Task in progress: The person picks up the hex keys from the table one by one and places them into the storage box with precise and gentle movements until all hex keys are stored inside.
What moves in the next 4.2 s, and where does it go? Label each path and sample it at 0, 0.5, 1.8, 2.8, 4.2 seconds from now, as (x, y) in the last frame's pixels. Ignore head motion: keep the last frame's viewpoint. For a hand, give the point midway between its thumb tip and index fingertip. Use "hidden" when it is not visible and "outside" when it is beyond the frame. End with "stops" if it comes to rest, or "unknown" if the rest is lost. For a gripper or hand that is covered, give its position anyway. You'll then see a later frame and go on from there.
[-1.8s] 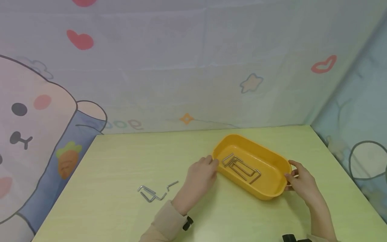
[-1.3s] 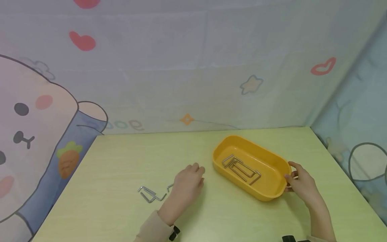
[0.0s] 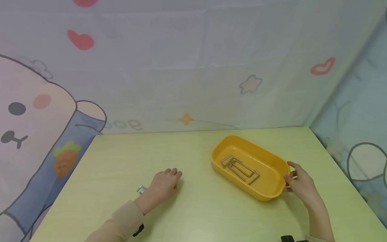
small silver hex key: hidden hidden hidden (237, 179) (261, 179)
left hand: (175, 177) (174, 179) (193, 176) (230, 177) (253, 176)

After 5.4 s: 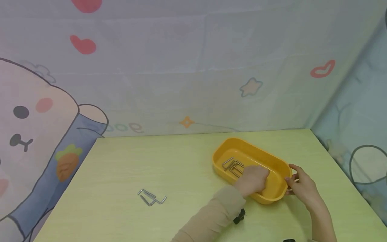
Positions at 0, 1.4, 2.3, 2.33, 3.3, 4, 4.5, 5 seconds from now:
left hand: (257, 178) (238, 173) (216, 180) (215, 180) (185, 197) (160, 198) (152, 199) (151, 197)

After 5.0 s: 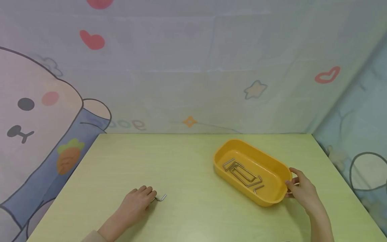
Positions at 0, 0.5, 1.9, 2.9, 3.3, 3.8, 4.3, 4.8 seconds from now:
small silver hex key: hidden hidden hidden (199, 195) (212, 191) (230, 187) (244, 185) (253, 184)
left hand: (152, 194) (152, 194) (157, 195) (193, 189) (206, 186) (224, 182) (236, 181) (246, 181)

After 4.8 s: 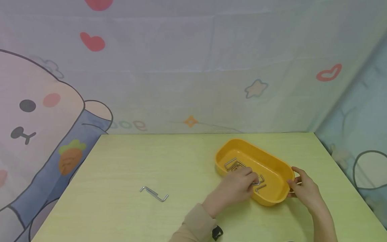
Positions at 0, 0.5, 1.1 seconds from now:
small silver hex key: (255, 184) (264, 185) (270, 186)
left hand: (248, 181) (256, 182) (262, 183)

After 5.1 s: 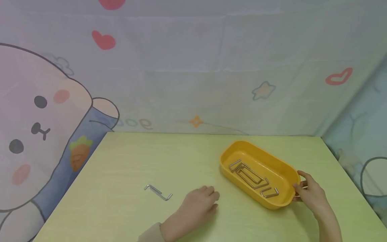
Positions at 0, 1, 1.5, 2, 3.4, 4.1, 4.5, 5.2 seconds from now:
small silver hex key: (162, 197) (164, 197) (165, 198) hidden hidden (193, 197) (206, 195) (233, 183)
left hand: (212, 198) (172, 194) (165, 192) (165, 192) (170, 189) (188, 192) (201, 190) (226, 180)

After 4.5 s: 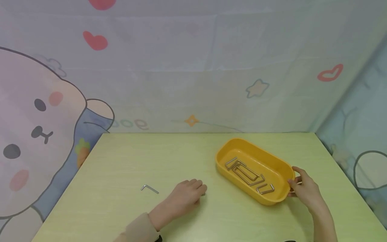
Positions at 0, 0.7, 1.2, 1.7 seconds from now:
small silver hex key: (203, 194) (229, 181) (243, 170) (256, 167)
left hand: (197, 189) (222, 178) (236, 169) (249, 167)

